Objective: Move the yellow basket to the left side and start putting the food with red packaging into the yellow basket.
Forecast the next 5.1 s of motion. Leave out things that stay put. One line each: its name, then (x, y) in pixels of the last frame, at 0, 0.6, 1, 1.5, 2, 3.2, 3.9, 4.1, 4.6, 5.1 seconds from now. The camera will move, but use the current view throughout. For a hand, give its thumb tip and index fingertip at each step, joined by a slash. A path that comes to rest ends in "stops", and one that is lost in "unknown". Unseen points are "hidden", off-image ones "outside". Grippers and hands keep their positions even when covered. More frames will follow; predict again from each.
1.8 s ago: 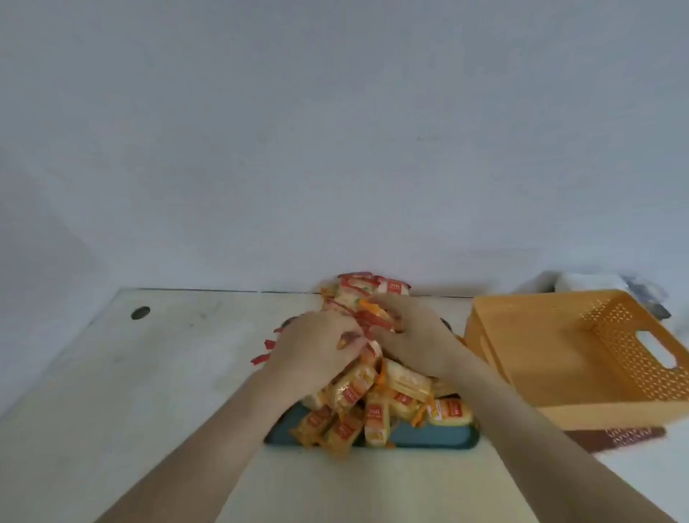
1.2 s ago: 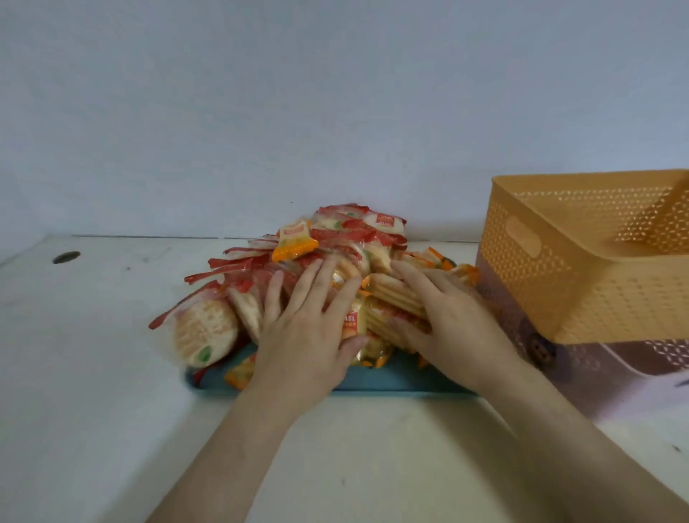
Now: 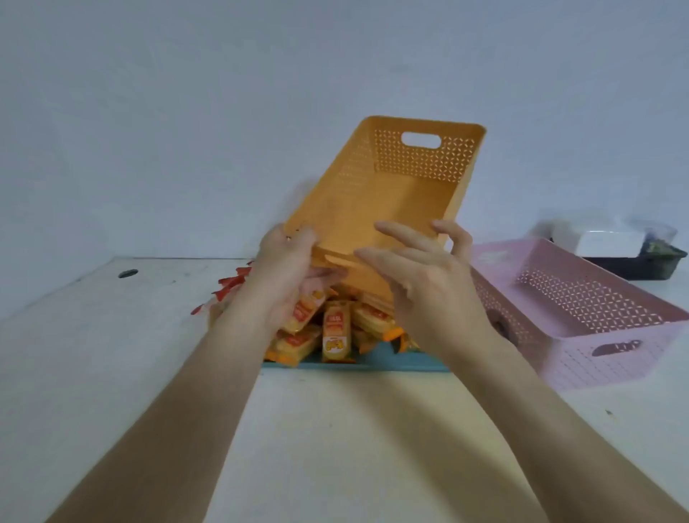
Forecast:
yellow plastic basket: (385, 199) (72, 263) (145, 326) (121, 337) stops
red-wrapped rice cracker: (219, 310) (219, 310) (219, 310) (242, 323) (167, 282) (67, 347) (66, 371) (69, 363) (41, 353) (41, 353)
red-wrapped rice cracker: (259, 308) (259, 308) (259, 308) (263, 306) (250, 247) (143, 333) (147, 357) (130, 352) (139, 348) (139, 348)
bunch of red-wrapped rice crackers: hidden hidden hidden hidden (245, 293) (245, 293) (245, 293) (245, 293) (245, 293) (279, 280)
left hand: (318, 231)/(321, 226) (7, 312)/(5, 307) (41, 334)/(52, 330) (231, 320)/(231, 283) (148, 275)/(165, 254) (95, 348)/(111, 343) (105, 385)/(96, 383) (102, 373)/(89, 373) (258, 294)/(255, 291) (297, 296)/(262, 255)
right hand: (392, 277)/(359, 255) (220, 337)/(197, 296) (243, 318)/(234, 291) (252, 307)/(252, 299) (249, 266)/(244, 252) (107, 341)/(132, 348) (121, 398)/(143, 373) (137, 362)/(136, 359) (283, 284)/(319, 249) (282, 275)/(316, 270)

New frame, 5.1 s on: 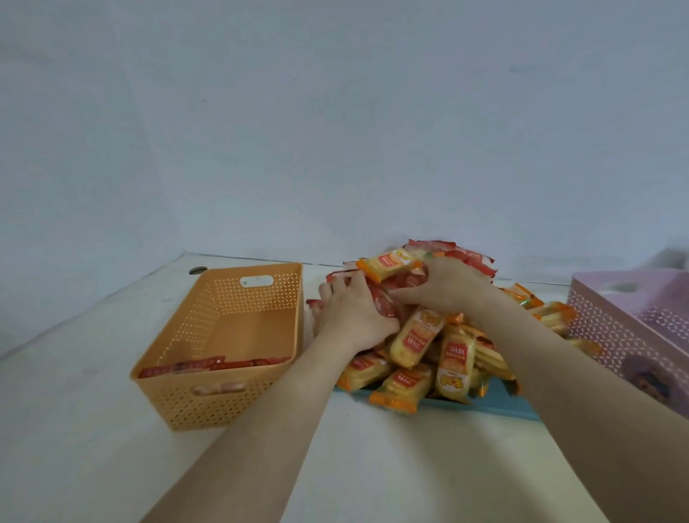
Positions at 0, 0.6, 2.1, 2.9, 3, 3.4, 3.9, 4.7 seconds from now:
bunch of red-wrapped rice crackers: (382, 297) (396, 308) (236, 309) stops
bunch of red-wrapped rice crackers: hidden hidden (392, 290) (290, 240) (282, 235) (260, 312) stops
bunch of yellow-wrapped snacks: hidden hidden (392, 388) (392, 388) (392, 388) (392, 388) (392, 388) (396, 401)
bunch of yellow-wrapped snacks: hidden hidden hidden (496, 346) (496, 346) (496, 346) (496, 346) (481, 355)
left hand: (401, 316)/(359, 266) (393, 298)/(388, 278) (394, 318)/(389, 251) (237, 217)/(263, 213) (235, 221)/(260, 219) (225, 286)/(257, 279) (398, 300)/(395, 244) (489, 379)/(462, 322)
right hand: (387, 292)/(417, 287) (393, 280)/(398, 276) (418, 291)/(429, 304) (302, 226)/(299, 234) (294, 228)/(292, 231) (308, 276)/(299, 242) (433, 276)/(444, 242) (471, 378)/(453, 305)

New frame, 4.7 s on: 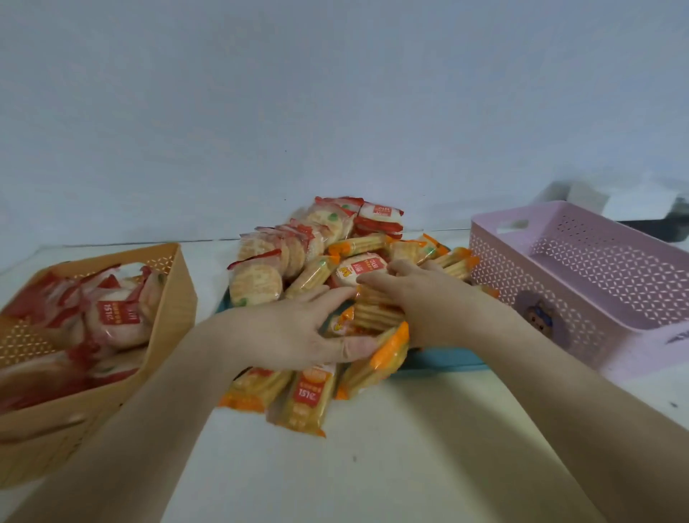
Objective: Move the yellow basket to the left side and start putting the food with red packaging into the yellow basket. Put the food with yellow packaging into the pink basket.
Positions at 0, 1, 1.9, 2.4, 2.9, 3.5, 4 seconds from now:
bunch of yellow-wrapped snacks: (301, 383) (509, 169) (582, 283) (582, 283) (582, 283) (582, 283) hidden
bunch of yellow-wrapped snacks: (382, 318) (604, 149) (617, 260) (617, 260) (617, 260) hidden hidden
yellow-wrapped snack bar: hidden (394, 452) (394, 452) (398, 445) (363, 387) (511, 223) hidden
bunch of yellow-wrapped snacks: hidden (479, 317) (441, 324) (423, 324) (445, 314) (624, 123) (614, 280)
left hand: (380, 347)/(362, 285) (573, 110)/(513, 107) (448, 355)/(429, 291) (418, 473)/(402, 334) (388, 345)/(367, 303) (506, 179)/(513, 184) (510, 218)/(519, 173)
right hand: (375, 343)/(353, 267) (584, 164)/(639, 76) (460, 373)/(427, 267) (425, 358)/(427, 311) (418, 327)/(435, 266) (568, 159)/(656, 79) (647, 196)/(636, 162)

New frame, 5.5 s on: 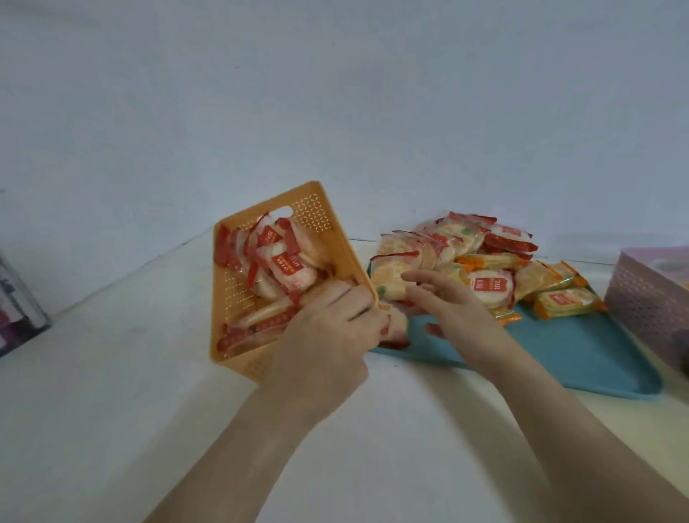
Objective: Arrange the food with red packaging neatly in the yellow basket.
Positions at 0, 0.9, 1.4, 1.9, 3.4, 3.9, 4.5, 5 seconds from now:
yellow plastic basket: (285, 280) (548, 354) (523, 359) stops
bunch of red-wrapped rice crackers: (289, 259) (289, 259) (485, 309) hidden hidden hidden hidden hidden
red-wrapped rice cracker: hidden hidden hidden hidden (500, 388) (483, 372) (503, 368) (487, 359)
red-wrapped rice cracker: hidden hidden hidden (580, 306) (576, 387) (570, 388) (575, 379) (599, 384)
left hand: (346, 333)/(374, 328) (632, 386)/(658, 377) (526, 395)/(514, 376) (563, 340)/(552, 332) (524, 372)/(497, 393) (505, 370)/(489, 371) (532, 387)/(526, 381) (482, 360)/(532, 338)
right hand: (404, 287)/(396, 276) (587, 333)/(588, 311) (559, 335)/(531, 308) (536, 306)/(551, 269) (544, 407)/(535, 390) (569, 368)/(524, 365) (536, 389)/(523, 371) (589, 359)/(561, 355)

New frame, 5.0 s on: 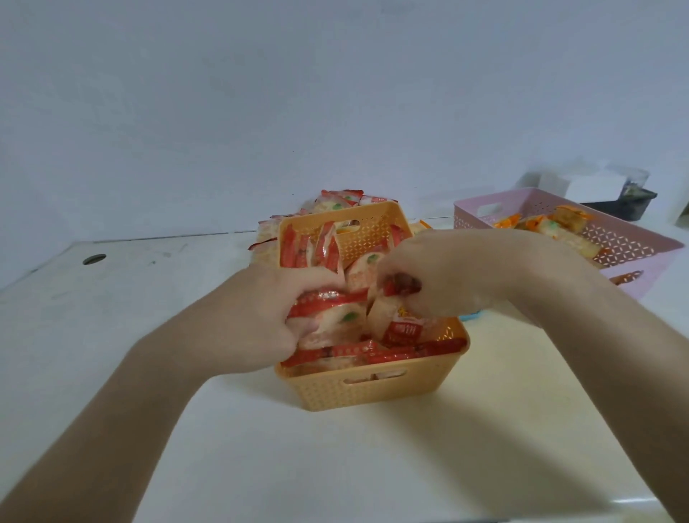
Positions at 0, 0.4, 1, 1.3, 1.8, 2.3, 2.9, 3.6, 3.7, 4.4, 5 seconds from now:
red-wrapped rice cracker: (332, 318) (333, 347) (321, 353) stops
red-wrapped rice cracker: (401, 316) (398, 328) (414, 342) stops
red-wrapped rice cracker: (366, 270) (366, 270) (366, 280) (366, 287) (357, 227) (385, 293) (380, 309) (404, 318) (404, 321) hidden hidden
red-wrapped rice cracker: (328, 248) (328, 248) (328, 287) (330, 277) (329, 286) (326, 274) (339, 321) (361, 327) (358, 322) (354, 315) (351, 326)
left hand: (322, 320)/(355, 291) (366, 352)/(341, 350) (336, 260)/(348, 273) (352, 263)/(338, 250) (333, 260)/(331, 220) (331, 264)/(327, 245) (337, 326)/(354, 309) (384, 326)/(379, 323) (383, 329)/(383, 323) (375, 331)/(392, 309) (355, 322)/(356, 316)
right hand: (400, 298)/(386, 300) (378, 328)/(362, 315) (373, 264)/(372, 253) (375, 305)/(358, 271) (363, 220)/(363, 229) (387, 275)/(390, 263) (373, 320)/(376, 296) (364, 304)/(359, 295) (367, 304)/(361, 304) (389, 290)/(388, 284) (369, 329)/(369, 299)

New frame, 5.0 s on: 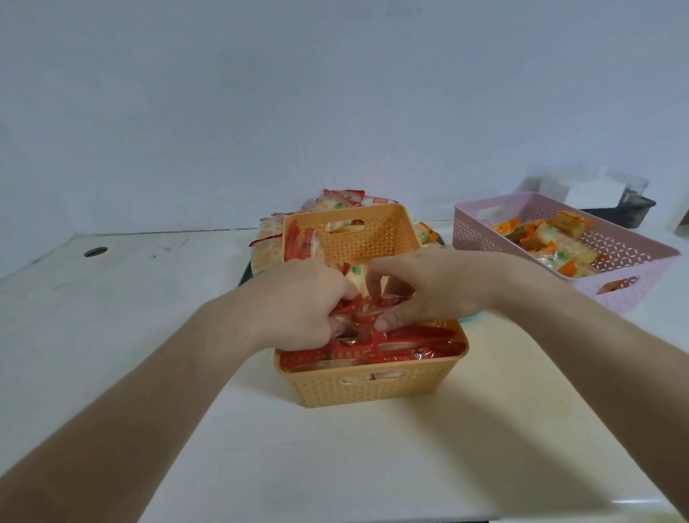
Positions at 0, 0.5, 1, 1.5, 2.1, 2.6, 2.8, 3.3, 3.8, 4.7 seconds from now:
red-wrapped rice cracker: (350, 321) (349, 326) (339, 332) (328, 337) stops
red-wrapped rice cracker: (301, 244) (301, 244) (301, 244) (353, 268) (324, 224) (328, 307) (324, 322) stops
red-wrapped rice cracker: hidden hidden hidden hidden (333, 265) (343, 246) (348, 288) (336, 295) (334, 306) (328, 305)
red-wrapped rice cracker: (361, 276) (361, 276) (361, 276) (361, 276) (361, 276) (361, 276) (361, 276) (361, 276) (337, 260) (322, 279)
left hand: (353, 318)/(355, 313) (365, 330)/(359, 335) (389, 336)/(354, 349) (367, 272)/(370, 257) (311, 219)/(321, 187) (320, 303)/(352, 302) (327, 305)/(351, 314) (336, 289)/(343, 289) (355, 284)/(326, 308) (328, 285)/(319, 294)
right hand: (367, 325)/(368, 296) (381, 294)/(364, 280) (375, 300)/(382, 318) (394, 248)/(382, 254) (352, 259)/(346, 254) (340, 206)/(353, 224) (324, 258)/(333, 268) (354, 258)/(337, 251) (347, 287)/(343, 257) (330, 277)/(315, 268)

